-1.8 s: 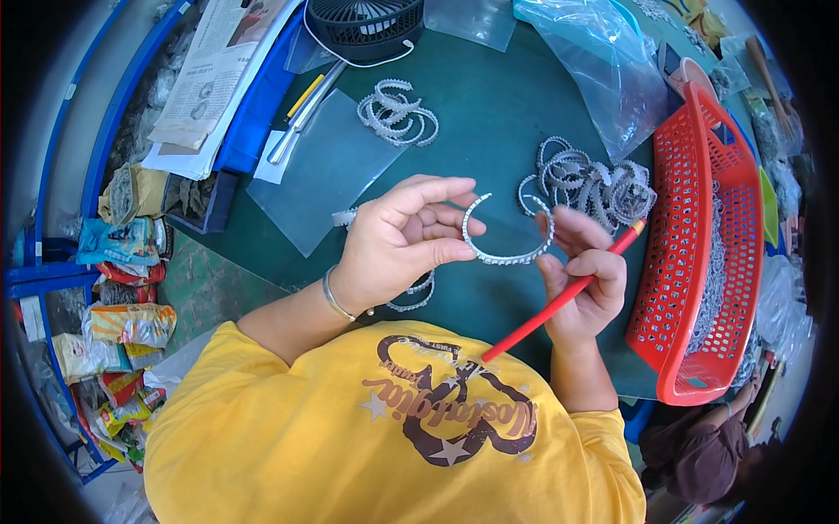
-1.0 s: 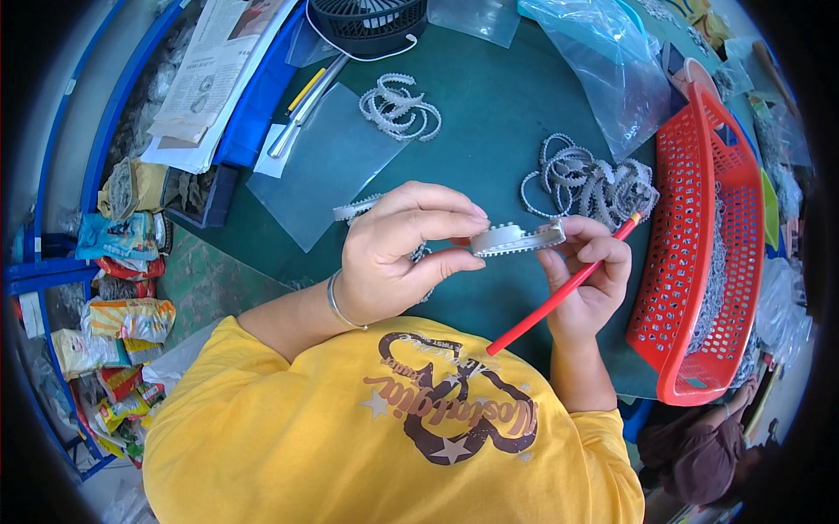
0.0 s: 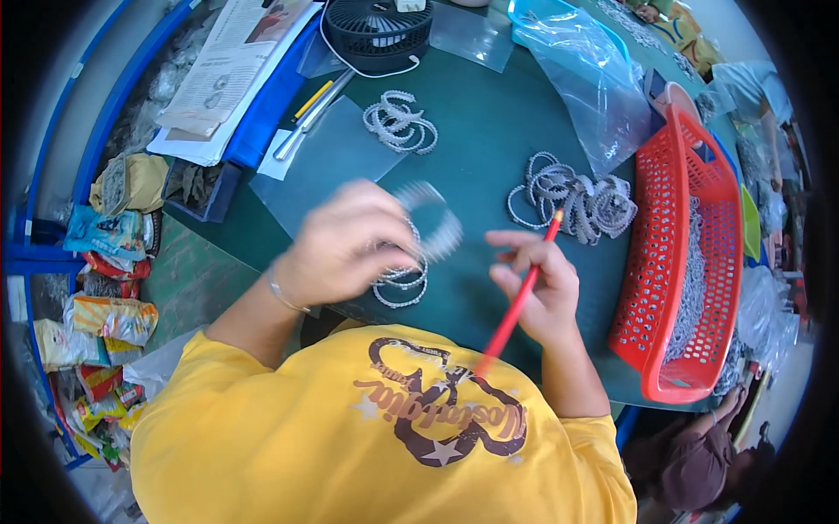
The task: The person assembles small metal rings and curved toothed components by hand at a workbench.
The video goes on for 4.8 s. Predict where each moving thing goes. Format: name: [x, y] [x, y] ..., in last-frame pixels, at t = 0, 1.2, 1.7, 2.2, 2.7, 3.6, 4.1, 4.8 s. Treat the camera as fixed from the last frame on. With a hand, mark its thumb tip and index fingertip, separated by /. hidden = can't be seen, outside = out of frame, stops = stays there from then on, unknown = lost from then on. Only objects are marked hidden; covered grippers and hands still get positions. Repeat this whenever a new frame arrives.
red pencil: [519, 296] [576, 277] [543, 299] [536, 281] [506, 285] [530, 297] [538, 291] [570, 297]
toothed silver open bangle: [425, 221] [335, 194] stops
toothed silver open bangle: [530, 206] [489, 234] [486, 238] [494, 232] [482, 224] [484, 240] [500, 242] [505, 237]
left hand: [408, 257]/[401, 240] [459, 224]/[469, 219] [463, 235]/[473, 220] [468, 264]/[469, 246] [476, 261]/[468, 252] [453, 210]/[466, 224] [461, 246]/[461, 211] [459, 228]/[470, 210]
right hand: [501, 272]/[525, 269] [552, 226]/[555, 234] [505, 272]/[550, 271] [523, 236]/[544, 244] [481, 256]/[515, 256] [501, 270]/[529, 275] [509, 261]/[545, 263] [551, 239]/[548, 246]

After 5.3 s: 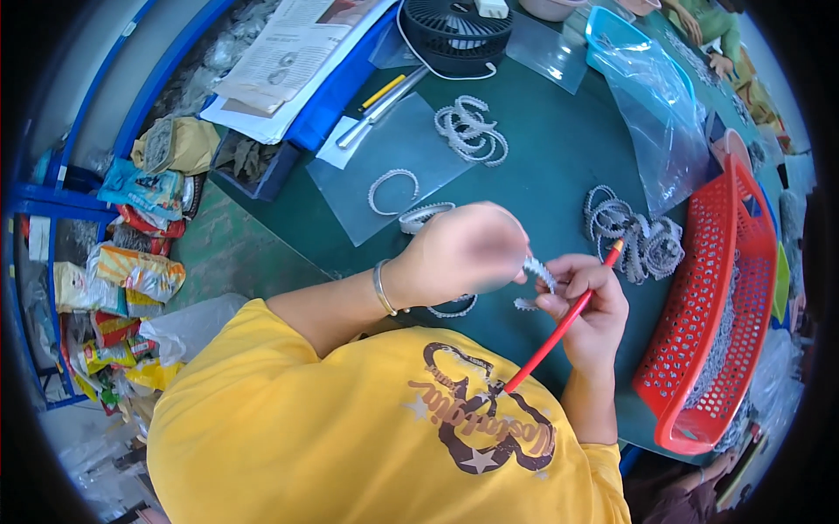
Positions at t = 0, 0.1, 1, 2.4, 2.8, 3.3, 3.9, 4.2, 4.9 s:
red pencil: [565, 318] [562, 326] [598, 228] hidden [587, 303] [608, 313] [555, 317] [587, 316] [592, 315]
toothed silver open bangle: [535, 278] [517, 275] [390, 204] hidden [395, 205] stops
toothed silver open bangle: hidden hidden hidden hidden [560, 261] [542, 258] [533, 261] [542, 251] [546, 255]
left hand: [511, 269]/[517, 252] [490, 262]/[500, 245] [378, 191]/[380, 171] [459, 217]/[463, 197] [508, 252]/[521, 209] [513, 246]/[524, 232] [523, 251]/[536, 232] [508, 228]/[520, 214] [516, 243]/[528, 231]
right hand: [538, 303]/[570, 292] [534, 302]/[566, 295] [614, 223]/[615, 213] [648, 252]/[658, 264] [583, 263]/[597, 271] [590, 261]/[602, 261] [533, 280]/[561, 274] [566, 268]/[583, 272] [581, 265]/[590, 270]

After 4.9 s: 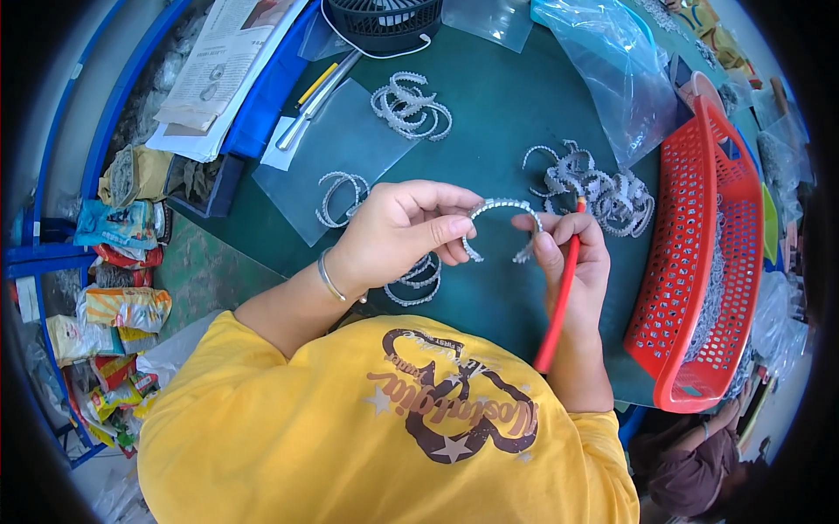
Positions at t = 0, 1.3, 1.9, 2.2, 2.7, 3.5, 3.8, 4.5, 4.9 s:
red pencil: [562, 286] [566, 303] [583, 303] [571, 303] [575, 306] [578, 291] [576, 291] [577, 302] [578, 299]
toothed silver open bangle: [502, 227] [510, 234] [521, 243] [512, 244] [515, 244] [521, 247] stops
left hand: [465, 219]/[478, 204] [464, 218]/[477, 207] [475, 225]/[484, 224] [472, 231]/[475, 220] [464, 223]/[483, 216] [474, 228]/[494, 221] [473, 233]/[491, 222] [470, 256]/[479, 231] [483, 287]/[497, 232]
right hand: [543, 233]/[554, 236] [542, 258]/[575, 256] [562, 245]/[586, 247] [552, 257]/[581, 257] [551, 256]/[570, 249] [549, 261]/[553, 259] [539, 259]/[545, 259] [537, 268]/[570, 231] [542, 262]/[569, 235]

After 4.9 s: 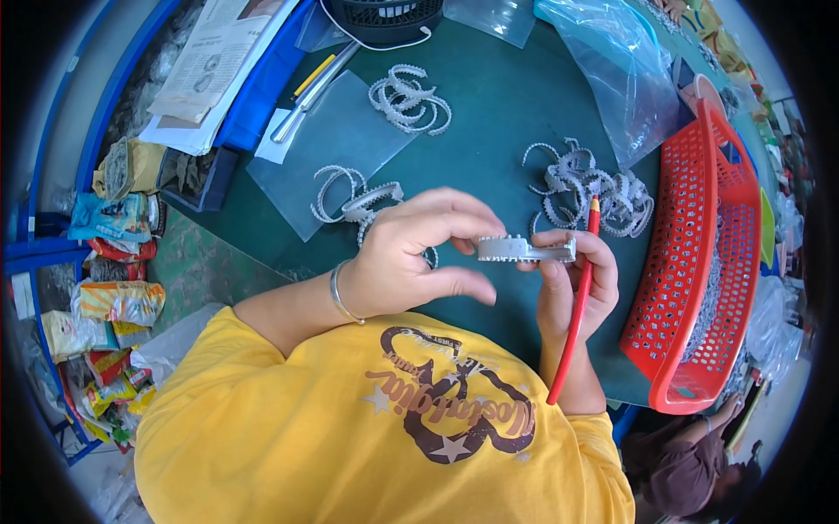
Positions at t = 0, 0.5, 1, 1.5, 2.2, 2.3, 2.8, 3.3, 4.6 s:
red pencil: [578, 301] [566, 300] [590, 301] [545, 272] [572, 302] [578, 302] [559, 292] [581, 300] [585, 319]
toothed silver open bangle: [526, 249] [523, 246] [411, 69] hidden hidden hidden hidden hidden hidden
toothed silver open bangle: hidden hidden [556, 232] [550, 234] [529, 279] [517, 260] [494, 236] [515, 239] [523, 258]
left hand: [483, 287]/[498, 231] [476, 250]/[486, 224] [410, 105]/[399, 90] [415, 120]/[416, 109] [502, 270]/[513, 250] [493, 257]/[496, 243] [486, 237]/[493, 237] [470, 214]/[487, 205] [473, 253]/[493, 216]
right hand: [543, 262]/[571, 236] [518, 263]/[547, 239] [567, 250]/[575, 238] [555, 260]/[553, 252] [559, 254]/[562, 247] [561, 254]/[570, 248] [542, 253]/[568, 252] [550, 251]/[565, 251] [558, 281]/[599, 285]

